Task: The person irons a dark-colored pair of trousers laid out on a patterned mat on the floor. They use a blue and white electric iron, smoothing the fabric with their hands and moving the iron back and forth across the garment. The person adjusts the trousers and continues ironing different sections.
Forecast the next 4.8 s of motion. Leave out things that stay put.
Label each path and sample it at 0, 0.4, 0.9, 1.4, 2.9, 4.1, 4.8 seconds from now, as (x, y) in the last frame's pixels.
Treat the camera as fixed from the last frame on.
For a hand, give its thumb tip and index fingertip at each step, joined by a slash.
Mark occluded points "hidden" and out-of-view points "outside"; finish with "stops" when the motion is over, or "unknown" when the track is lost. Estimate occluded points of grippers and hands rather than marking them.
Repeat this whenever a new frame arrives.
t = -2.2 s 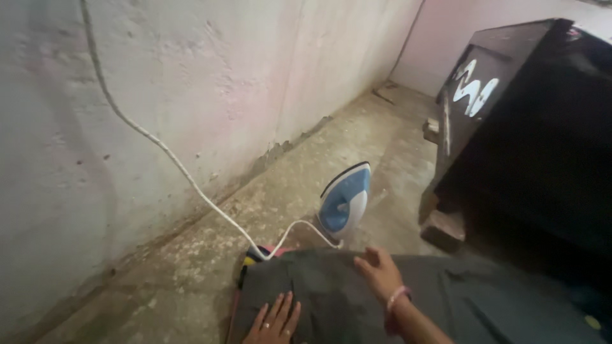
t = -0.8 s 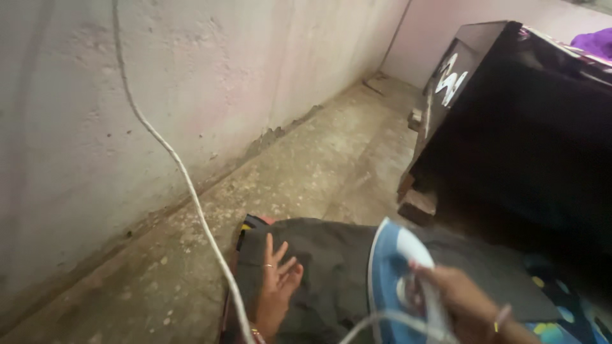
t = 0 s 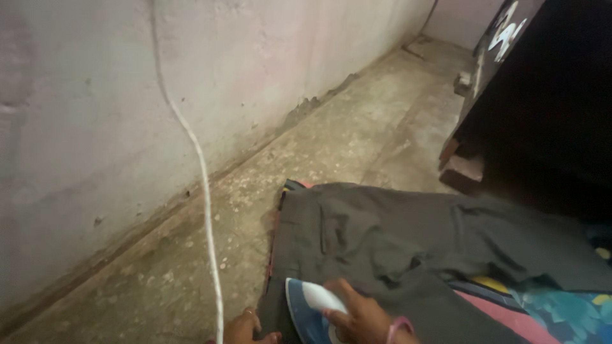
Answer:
blue and white electric iron: (318, 313) (323, 333) (316, 337) outside outside (436, 333) outside
left hand: (272, 337)/(256, 320) (255, 343)/(252, 336) (249, 338)/(249, 330) (242, 335)/(243, 326) (341, 333)/(335, 289) (376, 316)/(372, 276) (401, 307)/(409, 280)
right hand: (327, 314)/(328, 291) (335, 333)/(334, 310) (319, 329)/(322, 306) outside/(317, 325) (405, 339)/(405, 308) (446, 321)/(447, 295) outside/(467, 323)

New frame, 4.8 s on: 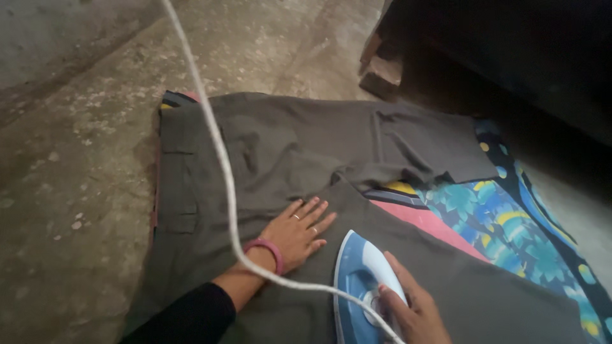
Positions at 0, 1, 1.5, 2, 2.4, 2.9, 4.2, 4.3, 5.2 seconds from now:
blue and white electric iron: (368, 294) (397, 288) (400, 267) (403, 304) (421, 267) (427, 300) (408, 277) (404, 268) (368, 299)
left hand: (323, 242)/(332, 212) (325, 233)/(326, 199) (344, 224)/(351, 198) (345, 216)/(346, 188) (345, 214)/(346, 186) (344, 212)/(345, 184) (317, 253)/(321, 219) (315, 253)/(319, 219) (268, 259)/(269, 220)
right hand: (382, 282)/(387, 249) (413, 278)/(418, 250) (411, 242)/(412, 218) (428, 308)/(433, 281) (437, 246)/(435, 224) (455, 300)/(460, 273) (424, 254)/(422, 232) (416, 240)/(411, 225) (380, 283)/(383, 251)

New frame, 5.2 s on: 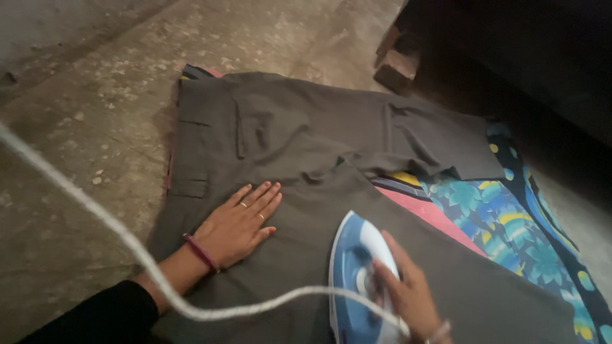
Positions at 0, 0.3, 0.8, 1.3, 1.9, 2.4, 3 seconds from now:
blue and white electric iron: (364, 279) (365, 251) (336, 296) (270, 306) (279, 318) (219, 315) (279, 311)
left hand: (274, 231)/(279, 195) (262, 230)/(265, 194) (204, 227)/(201, 184) (157, 256)/(138, 255) (141, 269)/(138, 272) (147, 274)/(123, 294) (165, 226)/(156, 228)
right hand: (378, 264)/(383, 237) (373, 223)/(376, 200) (354, 303)/(349, 267) (301, 328)/(281, 284) (312, 328)/(297, 302) (254, 339)/(218, 293) (305, 319)/(297, 287)

